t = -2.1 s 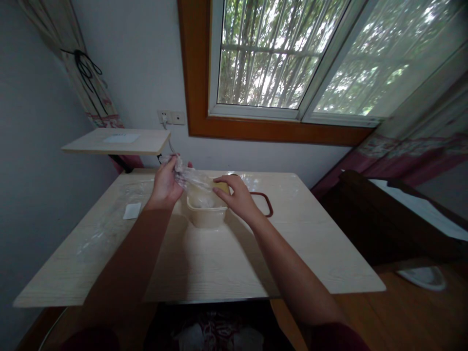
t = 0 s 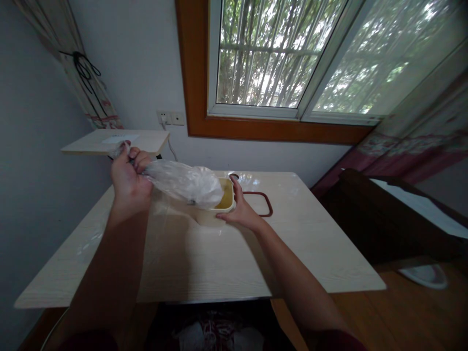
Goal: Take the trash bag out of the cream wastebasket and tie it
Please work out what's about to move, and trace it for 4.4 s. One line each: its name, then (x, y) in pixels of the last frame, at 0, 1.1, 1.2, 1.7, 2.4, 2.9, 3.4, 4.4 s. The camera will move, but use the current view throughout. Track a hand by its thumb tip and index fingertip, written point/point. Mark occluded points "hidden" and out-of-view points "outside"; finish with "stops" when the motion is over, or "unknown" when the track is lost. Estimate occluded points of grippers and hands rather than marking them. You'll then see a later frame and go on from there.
translucent plastic trash bag: hidden hidden (174, 200) (189, 208) (194, 203) (204, 213) (221, 208) (208, 211)
cream wastebasket: (214, 207) (244, 194) (245, 193) (253, 190) stops
right hand: (218, 219)/(232, 176) (244, 206)/(270, 178) (246, 204)/(272, 178) (251, 200)/(279, 178) (272, 201)/(283, 186) (225, 208)/(225, 198) (249, 195)/(246, 201) (229, 216)/(230, 211)

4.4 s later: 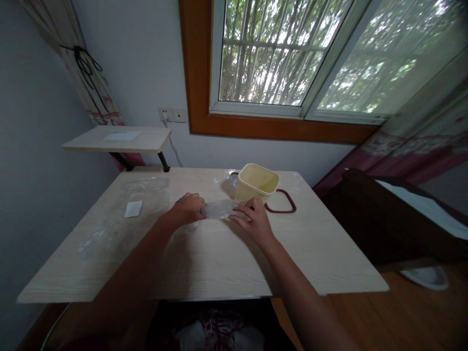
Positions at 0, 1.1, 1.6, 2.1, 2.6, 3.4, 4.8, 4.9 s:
left hand: (204, 216)/(202, 215) (199, 211)/(201, 209) (197, 209)/(197, 206) (196, 208)/(199, 208) (200, 211)/(201, 210) (194, 205)/(196, 207) (190, 207)/(191, 210) (191, 209)/(198, 204)
right hand: (231, 215)/(233, 210) (215, 228)/(221, 217) (234, 210)/(233, 216) (224, 220)/(221, 204) (219, 218)/(217, 216) (228, 224)/(226, 225) (231, 221)/(232, 224) (231, 221)/(232, 225)

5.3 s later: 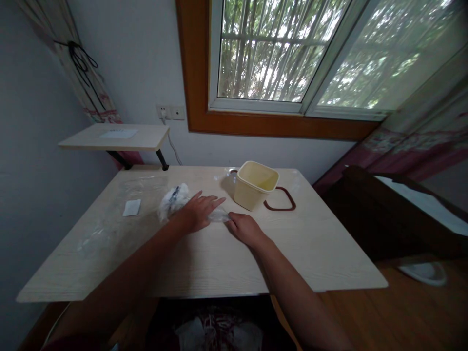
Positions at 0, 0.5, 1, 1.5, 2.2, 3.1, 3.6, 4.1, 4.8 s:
left hand: (210, 220)/(223, 200) (214, 217)/(213, 217) (218, 218)/(218, 210) (213, 216)/(219, 203) (218, 224)/(221, 203) (212, 221)/(223, 209) (210, 217)/(217, 211) (205, 215)/(208, 213) (210, 217)/(210, 217)
right hand: (227, 221)/(228, 223) (227, 221)/(228, 224) (227, 216)/(228, 220) (232, 212)/(229, 216) (231, 212)/(231, 214) (236, 208)/(234, 211) (226, 219)/(219, 216) (231, 216)/(225, 214) (219, 221)/(219, 216)

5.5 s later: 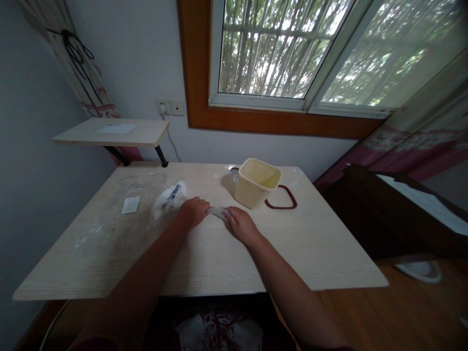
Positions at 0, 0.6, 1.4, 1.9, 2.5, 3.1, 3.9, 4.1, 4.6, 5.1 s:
translucent plastic trash bag: (172, 199) (169, 198) (173, 203) (174, 205) (172, 205) (176, 207) (176, 207) (176, 206) (182, 202) (184, 201)
left hand: (208, 212)/(206, 212) (211, 212)/(206, 212) (223, 216)/(219, 212) (220, 214)/(225, 209) (218, 212)/(218, 212) (220, 212)/(223, 207) (217, 211)/(218, 217) (218, 211)/(218, 216) (215, 212)/(211, 215) (216, 212)/(213, 215)
right hand: (225, 214)/(224, 218) (230, 209)/(225, 214) (228, 207)/(227, 210) (232, 204)/(238, 204) (223, 213)/(221, 209) (228, 207)/(228, 207) (220, 211)/(218, 206) (222, 207)/(220, 205) (225, 196)/(226, 203) (223, 198)/(224, 205)

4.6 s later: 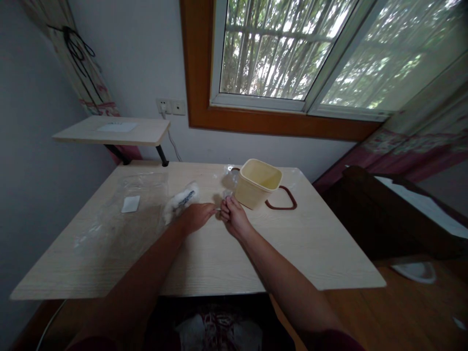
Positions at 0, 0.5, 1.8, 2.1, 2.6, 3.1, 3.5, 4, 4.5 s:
translucent plastic trash bag: (182, 202) (185, 201) (190, 196) (198, 193) (208, 195) (209, 202) (212, 195) stops
left hand: (215, 212)/(211, 215) (216, 212)/(214, 215) (211, 214)/(213, 212) (207, 210)/(209, 209) (207, 209)/(214, 208) (205, 206)/(213, 201) (210, 212)/(214, 201) (211, 206)/(210, 206) (209, 203)/(208, 203)
right hand: (226, 197)/(226, 204) (224, 198)/(224, 205) (221, 201)/(218, 206) (221, 210)/(216, 208) (202, 223)/(209, 223) (209, 212)/(208, 227) (217, 204)/(215, 210) (220, 202)/(221, 208) (215, 209)/(213, 208)

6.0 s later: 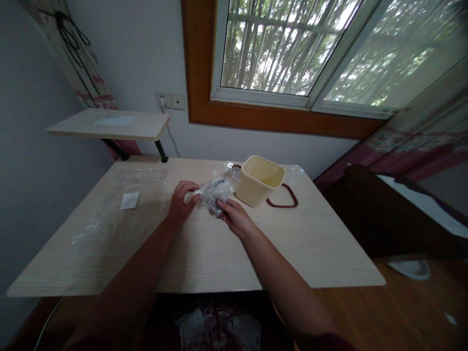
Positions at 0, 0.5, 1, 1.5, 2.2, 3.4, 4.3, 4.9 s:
translucent plastic trash bag: (214, 193) (216, 192) (216, 191) (211, 192) (220, 201) (207, 193) (191, 195) (191, 195)
left hand: (200, 196)/(199, 190) (214, 213)/(215, 205) (210, 205)/(207, 205) (198, 201)/(207, 207) (217, 210)/(217, 206) (196, 195)/(200, 191) (211, 208)/(211, 210) (220, 211)/(217, 208)
right hand: (217, 202)/(215, 200) (222, 200)/(223, 200) (225, 199)/(234, 194) (214, 210)/(210, 207) (232, 195)/(228, 198) (239, 190)/(240, 206) (232, 193)/(233, 208) (238, 191)/(237, 208)

